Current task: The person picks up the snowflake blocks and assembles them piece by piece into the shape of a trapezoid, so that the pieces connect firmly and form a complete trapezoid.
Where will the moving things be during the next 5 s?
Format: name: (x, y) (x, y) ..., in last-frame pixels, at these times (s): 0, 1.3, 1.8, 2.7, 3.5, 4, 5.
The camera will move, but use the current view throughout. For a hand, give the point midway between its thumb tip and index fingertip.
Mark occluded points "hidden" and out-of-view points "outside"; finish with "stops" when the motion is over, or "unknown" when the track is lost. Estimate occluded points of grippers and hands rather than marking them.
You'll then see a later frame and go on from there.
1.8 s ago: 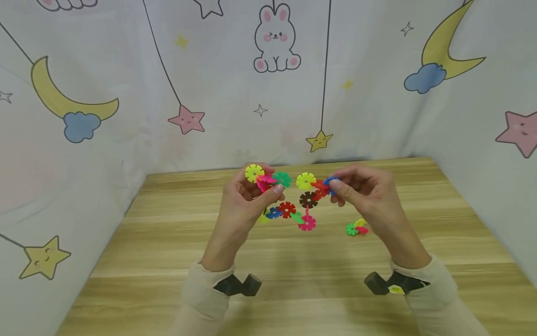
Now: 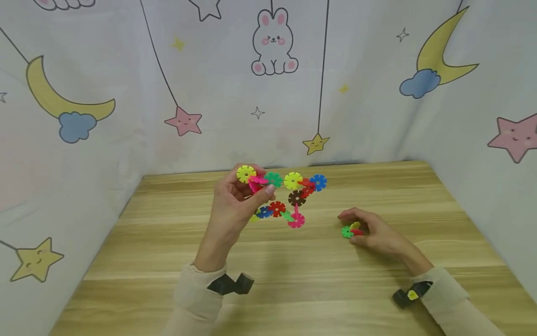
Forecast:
large multicolored snowflake block assembly: (282, 195) (285, 196) (285, 197) (293, 201) stops
small green, yellow and pink snowflake block cluster: (352, 231) (329, 164) (317, 165) (322, 163) (316, 175) (309, 179) (306, 183)
left hand: (264, 180) (268, 182) (269, 182) (278, 188) stops
right hand: (337, 227) (323, 158) (312, 159) (316, 157) (315, 165) (309, 172) (309, 181)

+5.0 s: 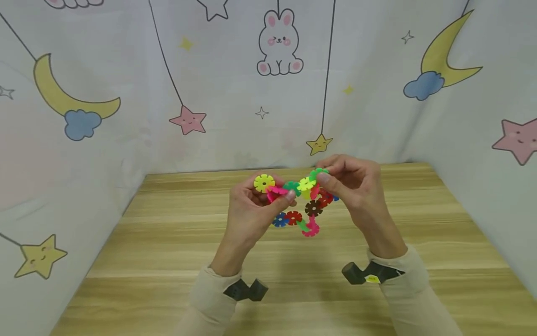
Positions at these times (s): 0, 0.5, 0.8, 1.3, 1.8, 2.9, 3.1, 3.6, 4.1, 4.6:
large multicolored snowflake block assembly: (299, 204) (299, 206) (298, 202) (300, 198) (301, 199) (298, 208) (298, 209) (302, 216) stops
small green, yellow and pink snowflake block cluster: (313, 182) (312, 183) (311, 178) (309, 178) (309, 180) (287, 183) (281, 180) (271, 180) stops
left hand: (284, 190) (286, 190) (284, 186) (281, 180) (281, 175) (290, 187) (282, 183) (271, 180) stops
right hand: (315, 180) (313, 181) (312, 176) (309, 180) (312, 177) (304, 184) (305, 185) (307, 188) (304, 191) (300, 194)

